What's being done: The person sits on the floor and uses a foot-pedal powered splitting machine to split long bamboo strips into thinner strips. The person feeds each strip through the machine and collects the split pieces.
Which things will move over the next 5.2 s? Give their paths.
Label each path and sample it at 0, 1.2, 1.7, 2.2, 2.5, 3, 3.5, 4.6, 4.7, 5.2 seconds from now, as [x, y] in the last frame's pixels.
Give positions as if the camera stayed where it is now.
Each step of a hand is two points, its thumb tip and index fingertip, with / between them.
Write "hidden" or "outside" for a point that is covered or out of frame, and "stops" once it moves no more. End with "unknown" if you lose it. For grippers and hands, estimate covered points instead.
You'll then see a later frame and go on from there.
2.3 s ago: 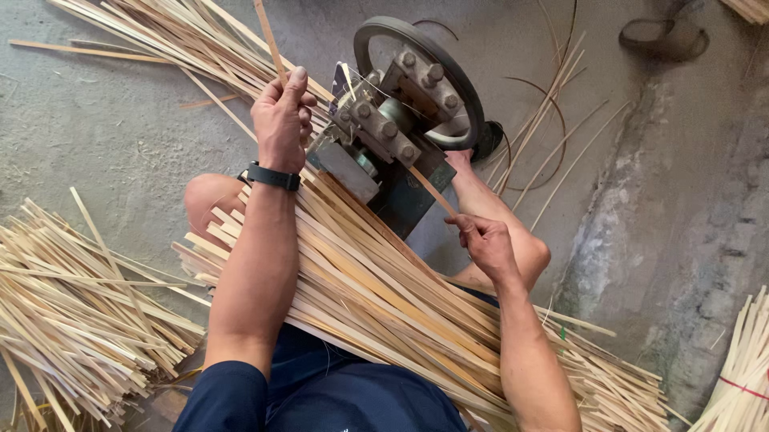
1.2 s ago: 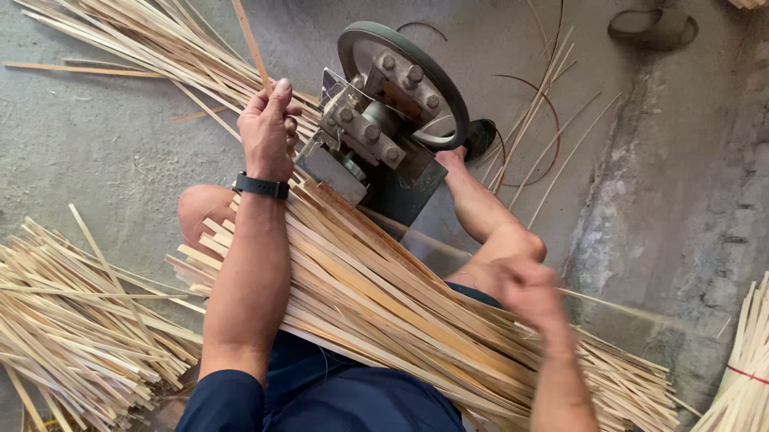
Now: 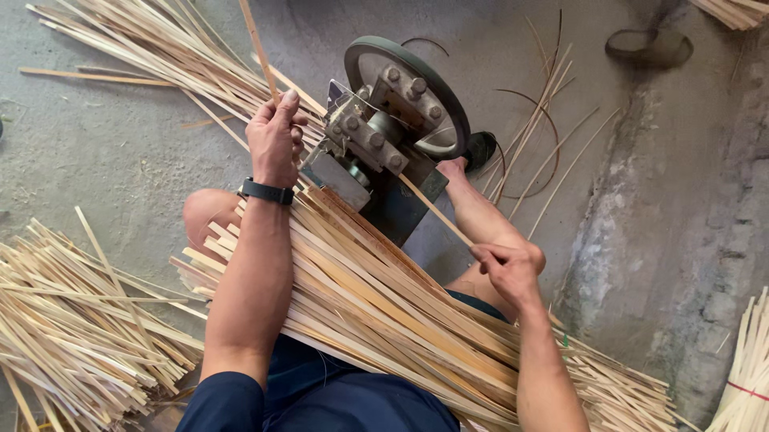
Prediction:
bunch of thin bamboo peelings: [267, 72] [280, 77] [279, 76] [284, 77] [283, 73] [259, 74] [254, 81] [245, 73] [246, 73] [229, 82]
long bamboo strip: hidden hidden [488, 287] [567, 298] [562, 299] [432, 208] hidden hidden hidden hidden
long bamboo strip: hidden hidden hidden hidden hidden hidden [474, 278] [570, 297] [571, 297] [584, 281]
left hand: [291, 93]/[294, 101] [301, 96]/[303, 100] [301, 100]/[303, 103] [301, 97]/[304, 101] [282, 91]/[294, 101] [264, 87]/[273, 91] [273, 90]/[283, 93] [282, 91]/[285, 99] [282, 91]/[287, 99] [286, 99]/[292, 107]
right hand: [475, 250]/[473, 246] [593, 328]/[579, 303] [498, 296]/[494, 285] [498, 245]/[501, 252] [490, 244]/[490, 246] [455, 230]/[449, 239] [450, 272]/[452, 265] [494, 247]/[497, 237] [499, 244]/[504, 235] [503, 244]/[515, 235]

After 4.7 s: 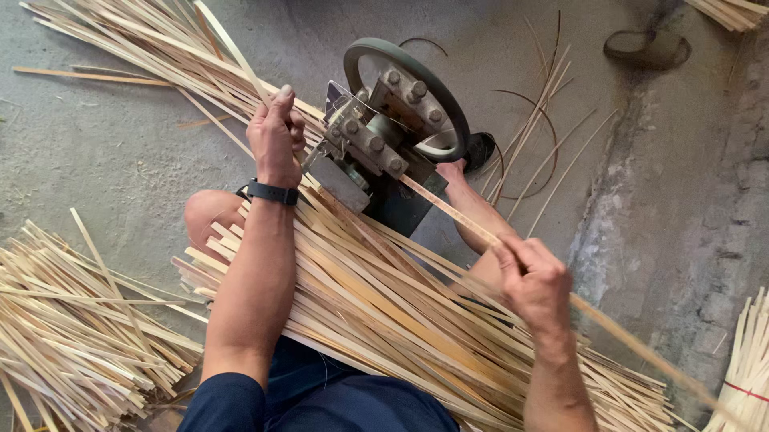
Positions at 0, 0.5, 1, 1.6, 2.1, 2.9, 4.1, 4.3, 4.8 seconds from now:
bunch of thin bamboo peelings: [249, 70] [230, 79] [238, 43] [167, 26] [195, 59] [205, 75] [219, 70] stops
long bamboo strip: [571, 299] [584, 282] [557, 287] [560, 288] [444, 221] hidden hidden hidden hidden
long bamboo strip: hidden hidden hidden hidden hidden hidden [462, 284] [523, 292] [566, 291]
left hand: [285, 89]/[290, 97] [288, 97]/[294, 105] [273, 63]/[276, 65] [183, 50]/[192, 60] [246, 78]/[251, 85] [246, 86]/[259, 92] [265, 88]/[269, 97] [265, 87]/[268, 99] [266, 87]/[268, 92]
right hand: [500, 245]/[505, 236] [503, 245]/[515, 237] [497, 252]/[507, 243] [507, 257]/[514, 253] [485, 259]/[483, 253] [523, 261]/[526, 252] [448, 278]/[446, 270] [493, 285]/[494, 275] [544, 279]/[551, 270]

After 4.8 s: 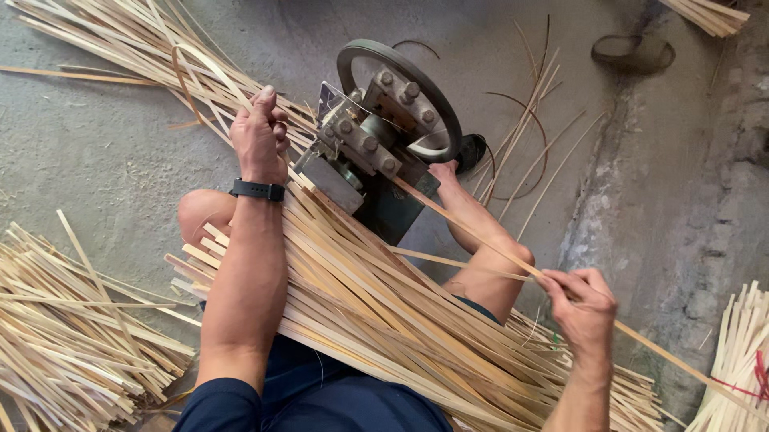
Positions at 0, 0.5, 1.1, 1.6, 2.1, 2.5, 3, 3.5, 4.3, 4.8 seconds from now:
bunch of thin bamboo peelings: [219, 74] [230, 68] [230, 57] [196, 32] [288, 45] [237, 58] [190, 70] [233, 58] [153, 72] [183, 82]
long bamboo strip: [565, 290] [448, 219] [258, 78] [216, 59] [412, 29] [525, 207] [507, 267] [426, 209] hidden hidden
long bamboo strip: hidden hidden hidden hidden hidden hidden hidden hidden [518, 277] [511, 263]
left hand: [266, 89]/[268, 95] [278, 86]/[275, 91] [285, 84]/[286, 76] [202, 63]/[213, 52] [298, 156]/[308, 154] [230, 87]/[253, 96] [170, 59]/[199, 64] [294, 74]/[301, 77] [183, 53]/[217, 56] [211, 72]/[248, 85]
right hand: [543, 279]/[550, 269] [504, 270]/[507, 264] [445, 267]/[448, 261] [438, 271]/[439, 264] [490, 217]/[512, 186] [515, 217]/[522, 190] [463, 237]/[466, 231] [454, 234]/[453, 228] [523, 281]/[521, 272] [506, 268]/[509, 255]

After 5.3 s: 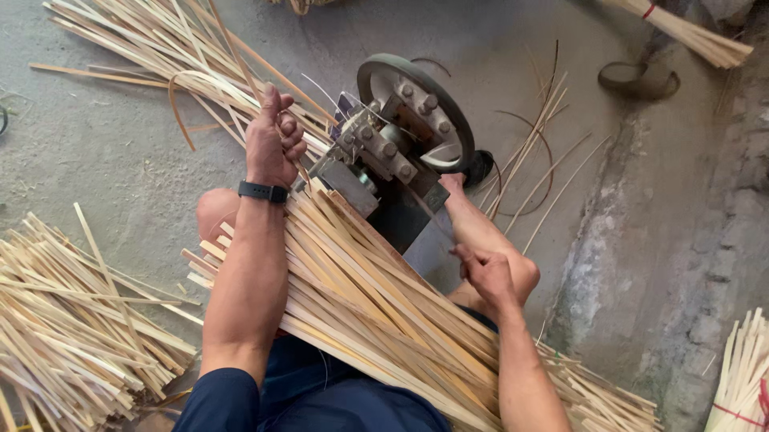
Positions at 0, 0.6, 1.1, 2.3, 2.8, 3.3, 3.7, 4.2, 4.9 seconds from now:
bunch of thin bamboo peelings: [234, 90] [248, 91] [251, 87] [240, 89] [247, 87] [247, 84] [246, 85] [251, 87] [255, 89]
long bamboo strip: hidden [456, 308] [563, 274] [428, 211] hidden hidden hidden hidden hidden
long bamboo strip: hidden hidden hidden hidden hidden [507, 305] [514, 303] [514, 282] hidden
right hand: [459, 249]/[453, 259] [448, 314]/[452, 307] [579, 292]/[582, 294] [470, 263]/[463, 264] [454, 316]/[455, 309] [514, 314]/[507, 304] [510, 304]/[509, 292] [476, 253]/[480, 244] [460, 288]/[454, 282]

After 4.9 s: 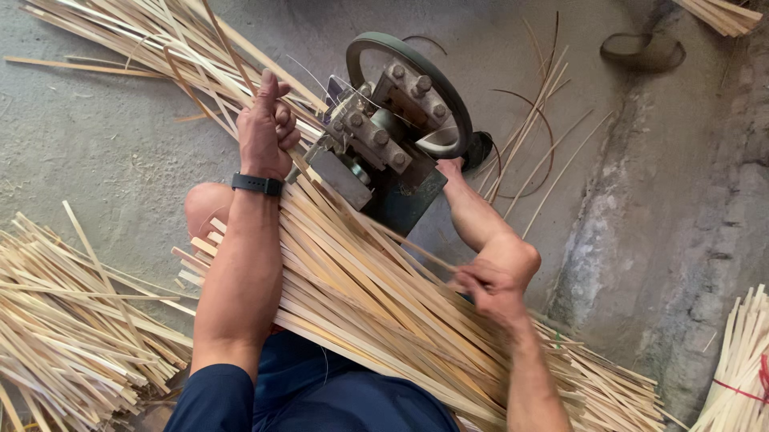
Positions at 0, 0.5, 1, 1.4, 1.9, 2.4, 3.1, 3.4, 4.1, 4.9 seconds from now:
long bamboo strip: [463, 274] [530, 279] [435, 203] hidden hidden hidden hidden hidden hidden hidden
long bamboo strip: hidden hidden hidden hidden [533, 293] [538, 277] [517, 274] [432, 216] hidden hidden
long bamboo strip: hidden hidden hidden hidden hidden hidden hidden hidden [512, 277] [567, 288]
left hand: [264, 75]/[284, 88] [268, 76]/[285, 90] [273, 81]/[285, 92] [280, 83]/[288, 93] [275, 80]/[285, 90] [279, 84]/[285, 93] [283, 86]/[284, 95] [278, 90]/[281, 97] [272, 76]/[274, 86] [285, 86]/[282, 97]
right hand: [457, 277]/[452, 270] [466, 231]/[470, 223] [458, 253]/[458, 246] [445, 289]/[440, 281] [527, 295]/[532, 288] [527, 277]/[531, 266] [473, 244]/[479, 233] [468, 252]/[465, 249] [534, 292]/[529, 276] [577, 297]/[582, 286]

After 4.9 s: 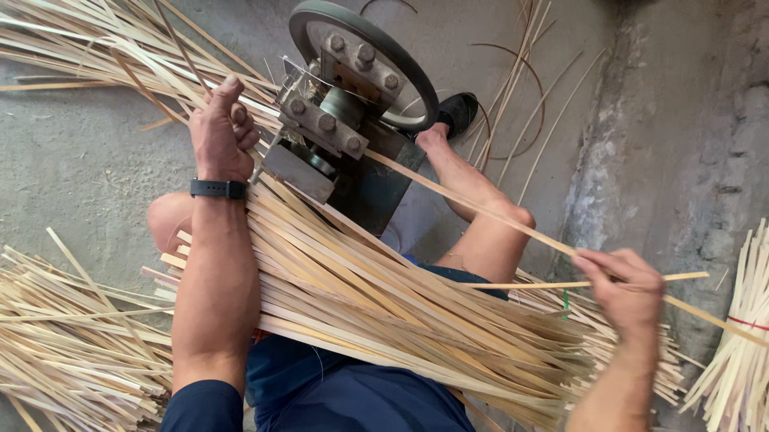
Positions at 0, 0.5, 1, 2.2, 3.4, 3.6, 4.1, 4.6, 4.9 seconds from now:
bunch of thin bamboo peelings: [190, 72] [184, 73] [191, 73] [200, 66] outside [215, 20] [632, 88] [560, 102] [560, 102]
long bamboo strip: [567, 251] [425, 197] hidden hidden hidden hidden hidden hidden hidden
long bamboo strip: [565, 284] [565, 284] [554, 279] [435, 206] hidden hidden hidden hidden hidden
left hand: [230, 78]/[231, 90] [227, 84]/[226, 95] [229, 84]/[231, 93] [226, 78]/[234, 91] outside outside [663, 124]/[603, 81] [489, 132]/[494, 93] outside
right hand: [578, 259]/[583, 247] [476, 239]/[473, 234] [518, 281]/[514, 276] [493, 242]/[493, 240] [425, 258]/[421, 255] [425, 256]/[422, 253] [428, 256]/[424, 250] [424, 268]/[428, 261] [427, 267]/[428, 257]

